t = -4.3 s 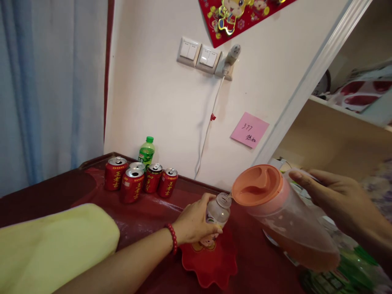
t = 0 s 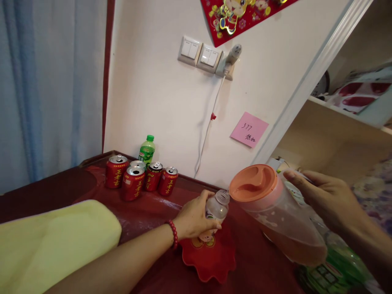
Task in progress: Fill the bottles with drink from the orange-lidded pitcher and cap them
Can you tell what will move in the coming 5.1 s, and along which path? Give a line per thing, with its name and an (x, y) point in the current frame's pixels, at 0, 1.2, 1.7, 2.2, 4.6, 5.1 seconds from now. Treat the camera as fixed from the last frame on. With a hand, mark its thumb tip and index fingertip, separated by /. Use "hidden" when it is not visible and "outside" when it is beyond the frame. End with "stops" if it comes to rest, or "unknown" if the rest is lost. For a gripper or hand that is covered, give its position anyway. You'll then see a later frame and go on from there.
clear pitcher with orange lid: (277, 214) (276, 215) (276, 215) (275, 214) (270, 213) (263, 215)
left hand: (220, 228)/(215, 199) (220, 228)/(215, 199) (221, 228)/(215, 198) (221, 228)/(215, 198) (221, 219)/(216, 194) (223, 217)/(215, 192)
right hand: (285, 173)/(304, 193) (282, 174)/(296, 192) (282, 175)/(295, 192) (280, 174)/(287, 187) (320, 198)/(320, 221) (318, 213)/(310, 232)

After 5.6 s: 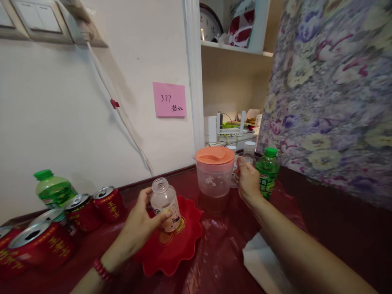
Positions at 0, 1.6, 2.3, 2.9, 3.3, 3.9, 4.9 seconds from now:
clear pitcher with orange lid: (215, 179) (204, 180) stops
small clear plastic bottle: (165, 206) (161, 211) stops
white bottle cap: hidden hidden (159, 179) (148, 194) stops
left hand: (170, 209)/(158, 189) (167, 219)/(158, 194) (166, 223)/(159, 195) stops

